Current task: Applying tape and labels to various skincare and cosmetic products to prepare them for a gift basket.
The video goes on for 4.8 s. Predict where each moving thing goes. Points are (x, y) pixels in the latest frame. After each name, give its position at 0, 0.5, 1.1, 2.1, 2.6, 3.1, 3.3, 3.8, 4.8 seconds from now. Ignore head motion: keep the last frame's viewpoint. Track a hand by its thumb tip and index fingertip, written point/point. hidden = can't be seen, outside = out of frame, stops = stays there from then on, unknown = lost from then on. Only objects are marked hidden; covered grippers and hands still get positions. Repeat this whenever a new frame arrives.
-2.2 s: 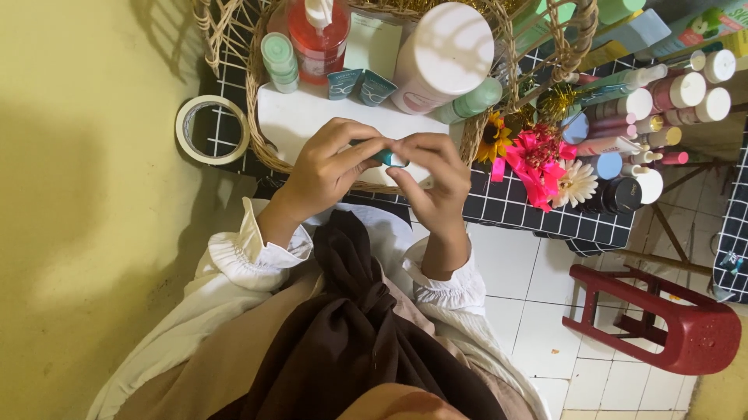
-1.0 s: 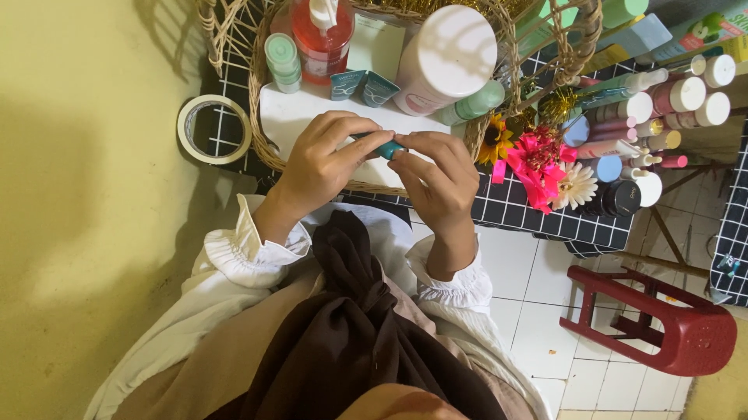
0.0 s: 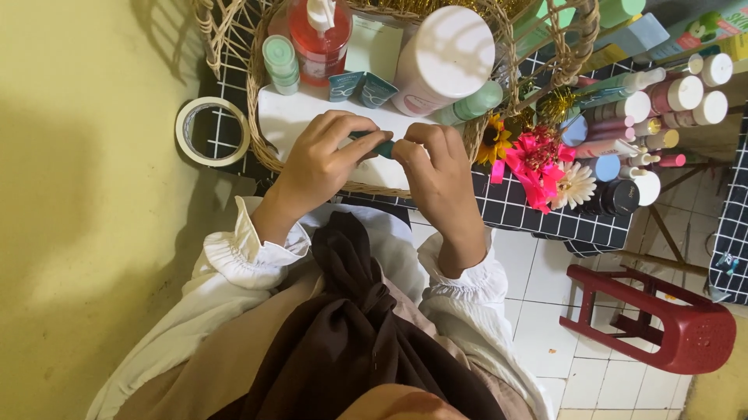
teal squeeze tube: (380, 147) (384, 152) (387, 156) (376, 145) (387, 145) (389, 157) (386, 145) (366, 117) (359, 98)
small white scrap of tape backing: hidden (404, 155) (451, 159) (461, 178) (464, 185) stops
left hand: (378, 146)/(384, 135) (380, 154)/(391, 138) (380, 158)/(391, 142) (371, 157)/(381, 149) (372, 163)/(386, 167) (374, 167)/(368, 162) (379, 167)/(364, 148) (346, 125)/(349, 109) (347, 97)/(344, 88)
right hand: (402, 144)/(396, 151) (419, 147)/(409, 155) (466, 153)/(458, 155) (476, 178)/(472, 176) (497, 161)/(496, 159) (415, 149)/(399, 110) (404, 141)/(410, 118) (379, 118)/(383, 104) (379, 98)/(373, 95)

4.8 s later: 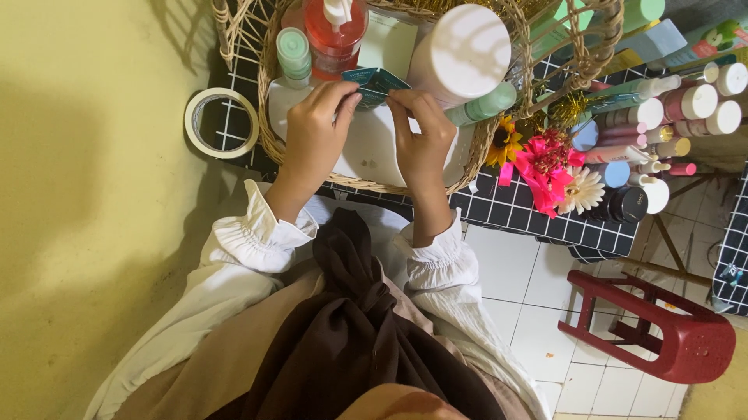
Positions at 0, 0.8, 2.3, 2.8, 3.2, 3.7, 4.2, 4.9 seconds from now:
left hand: (360, 94)/(358, 86) (357, 92)/(356, 83) (357, 106)/(360, 83) (355, 105)/(364, 84) (345, 102)/(341, 72) (338, 103)/(337, 72) (302, 119)/(303, 110) (272, 146)/(276, 103)
right hand: (393, 97)/(387, 94) (393, 95)/(390, 94) (404, 106)/(398, 90) (407, 112)/(390, 94) (418, 112)/(414, 88) (420, 116)/(419, 90) (464, 148)/(461, 137) (490, 164)/(489, 162)

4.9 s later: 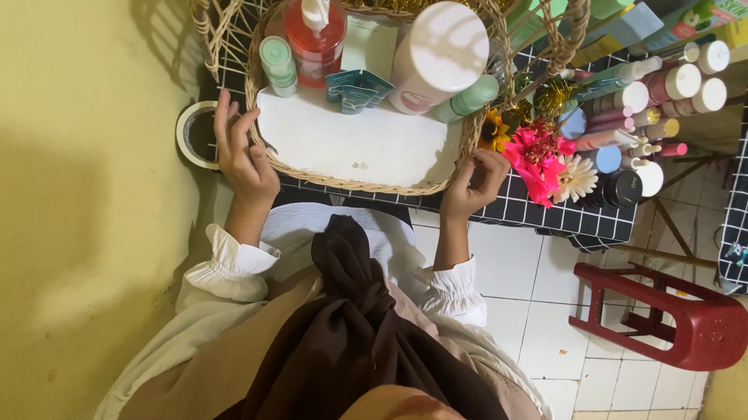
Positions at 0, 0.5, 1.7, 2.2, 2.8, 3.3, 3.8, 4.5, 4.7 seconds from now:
roll of white tape: (210, 135) (210, 135) (210, 135) (211, 137) (192, 152) (343, 170) (364, 147) (362, 151) (361, 153)
left hand: (255, 152)/(258, 111) (253, 154)/(261, 118) (252, 149)/(242, 114) (228, 177)/(220, 149) (204, 177)/(196, 168) (322, 177)/(331, 174) (346, 175)/(357, 168) (373, 184)/(372, 171) (371, 179)/(373, 170)
right hand: (474, 156)/(473, 154) (473, 157)/(469, 155) (473, 159)/(470, 158) (473, 159)/(469, 158) (473, 160)/(468, 160) (472, 160)/(468, 158) (401, 186)/(404, 163) (384, 171)/(388, 171) (382, 170)/(382, 175)

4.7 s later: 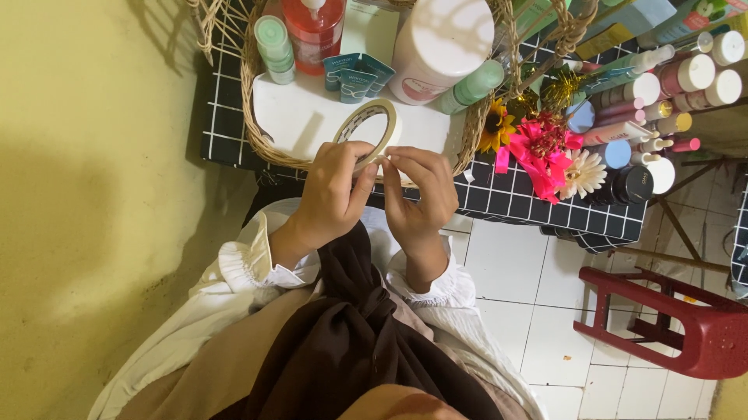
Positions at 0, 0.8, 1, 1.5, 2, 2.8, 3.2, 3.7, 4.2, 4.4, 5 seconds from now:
roll of white tape: (363, 138) (353, 134) (351, 132) (347, 133) (346, 139) (357, 149) (364, 156) (364, 166) (370, 159) (373, 154) (262, 118)
left hand: (373, 165)/(376, 156) (371, 162)/(371, 152) (369, 162)/(371, 153) (369, 157)/(367, 150) (368, 157)/(362, 157) (366, 156)/(366, 163) (364, 160)/(373, 168) (367, 164)/(375, 175) (359, 153)/(371, 163) (356, 156)/(372, 161) (286, 159)/(278, 137)
right hand: (385, 155)/(385, 160) (381, 153)/(375, 149) (380, 154)/(373, 154) (380, 151)/(372, 148) (377, 154)/(370, 158) (382, 157)/(374, 162) (383, 159)/(373, 166) (386, 163)/(375, 169) (410, 153)/(404, 156) (404, 151)/(402, 150) (396, 155)/(405, 148)

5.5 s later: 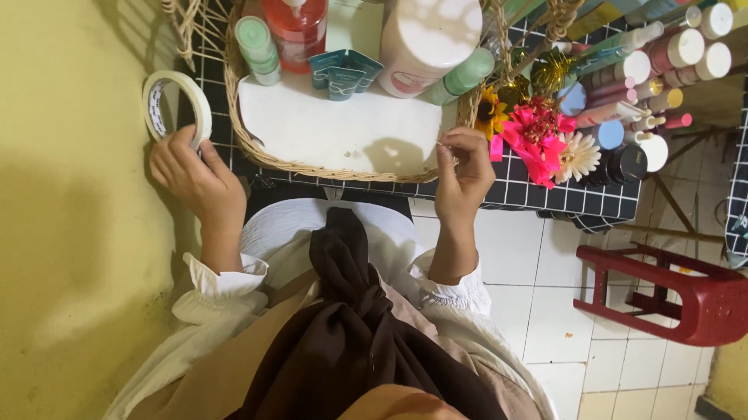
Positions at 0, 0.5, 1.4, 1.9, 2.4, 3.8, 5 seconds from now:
roll of white tape: (176, 111) (193, 114) stops
slim pink lip gloss tube: hidden hidden hidden (526, 123) (393, 155) (340, 138) (324, 136)
left hand: (202, 141)/(194, 127) (219, 145)/(215, 133) (213, 147)/(214, 140) (305, 176)/(294, 165) (375, 173)/(387, 162) (362, 140)/(366, 138) (354, 144)/(365, 145)
right hand: (442, 140)/(443, 140) (580, 112)/(609, 103) (659, 71)/(720, 45) (571, 125)/(621, 125) (411, 152)/(439, 127) (377, 166)/(434, 134) (365, 164)/(426, 139)

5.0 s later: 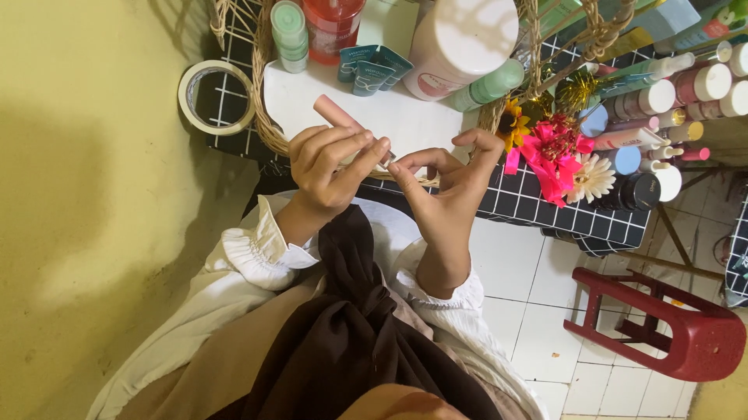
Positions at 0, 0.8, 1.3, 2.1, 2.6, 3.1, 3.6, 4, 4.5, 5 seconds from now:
slim pink lip gloss tube: (352, 128) (374, 145) (372, 144) (381, 153) (383, 156) (382, 156) (375, 155) (361, 147) stops
left hand: (380, 140)/(392, 143) (383, 136)/(384, 127) (393, 144)/(387, 130) (392, 161)/(389, 142) (396, 172)/(395, 148) (394, 163)/(395, 147) (388, 154)/(392, 142) (386, 150)/(391, 144) (383, 146)/(393, 146) (376, 144)/(392, 147)
right hand: (390, 161)/(456, 143) (406, 166)/(395, 157) (388, 182)/(383, 138) (406, 211)/(394, 149) (408, 218)/(390, 163) (399, 220)/(387, 155) (407, 172)/(395, 151) (388, 174)/(397, 149) (382, 171)/(402, 162) (379, 173)/(398, 153)

